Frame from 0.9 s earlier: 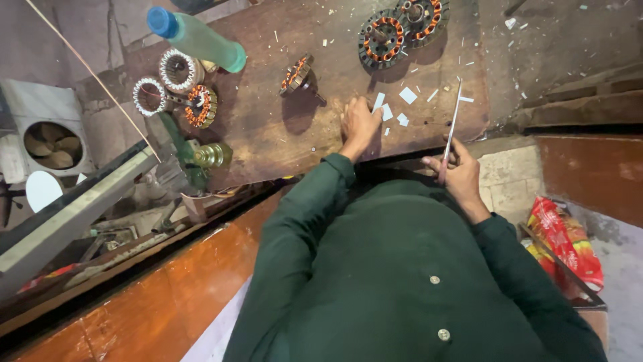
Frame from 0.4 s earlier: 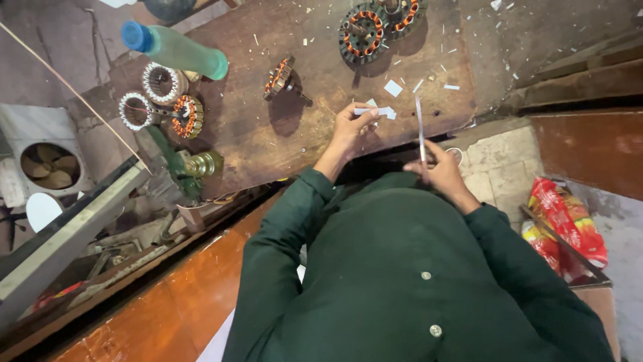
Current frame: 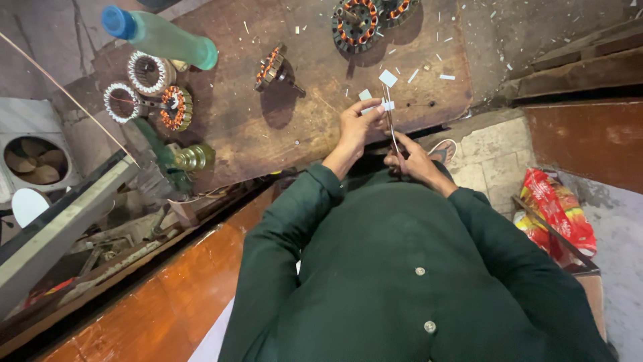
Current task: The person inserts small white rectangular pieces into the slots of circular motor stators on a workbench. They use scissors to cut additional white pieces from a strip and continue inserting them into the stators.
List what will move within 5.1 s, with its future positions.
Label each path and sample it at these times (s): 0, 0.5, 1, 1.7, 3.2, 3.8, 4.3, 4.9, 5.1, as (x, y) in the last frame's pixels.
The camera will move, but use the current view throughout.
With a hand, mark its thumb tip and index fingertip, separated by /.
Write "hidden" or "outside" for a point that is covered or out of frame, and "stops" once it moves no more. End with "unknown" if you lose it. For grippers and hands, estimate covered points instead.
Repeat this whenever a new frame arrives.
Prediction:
long metal scissors: (393, 133) (391, 132) (391, 130) (387, 131) (390, 130) (396, 130) (420, 122) (396, 132) (388, 132)
small white rectangular paper piece: (365, 96) (365, 96) (365, 96) (365, 96) (365, 96) (365, 96) (365, 112) (372, 107) (372, 102)
left hand: (380, 109)/(380, 102) (382, 110)/(382, 104) (374, 110)/(378, 103) (378, 111)/(379, 105) (379, 108)/(380, 101) (384, 107)/(383, 99) (370, 144)/(364, 117) (368, 108)/(368, 96) (370, 104)/(370, 92)
right hand: (385, 161)/(386, 132) (381, 157)/(383, 126) (381, 160)/(384, 132) (381, 162)/(382, 130) (382, 163)/(384, 131) (387, 157)/(391, 130) (406, 152)/(412, 126) (385, 167)/(397, 131) (380, 172)/(392, 131)

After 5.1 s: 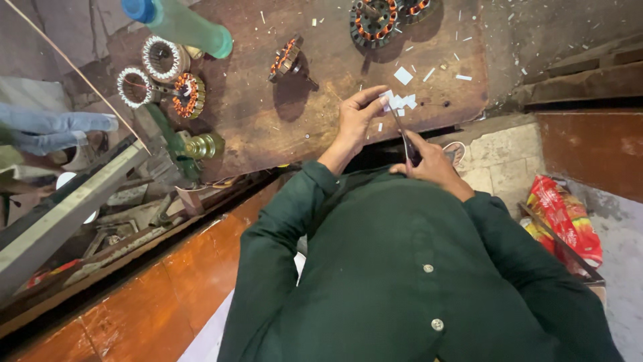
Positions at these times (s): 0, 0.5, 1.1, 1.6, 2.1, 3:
long metal scissors: (402, 130) (404, 123) (408, 123) (430, 108) (413, 91) (418, 88)
small white rectangular paper piece: (387, 99) (392, 97) (396, 97) (392, 108) (391, 133) (395, 126)
left hand: (385, 100)/(386, 88) (390, 98)/(391, 87) (395, 99)/(396, 88) (393, 110)/(398, 98) (385, 130)/(389, 126) (386, 126)/(389, 119)
right hand: (392, 169)/(406, 128) (391, 161)/(405, 121) (395, 163)/(410, 120) (404, 141)/(416, 105) (393, 132)/(396, 100) (400, 127)/(405, 101)

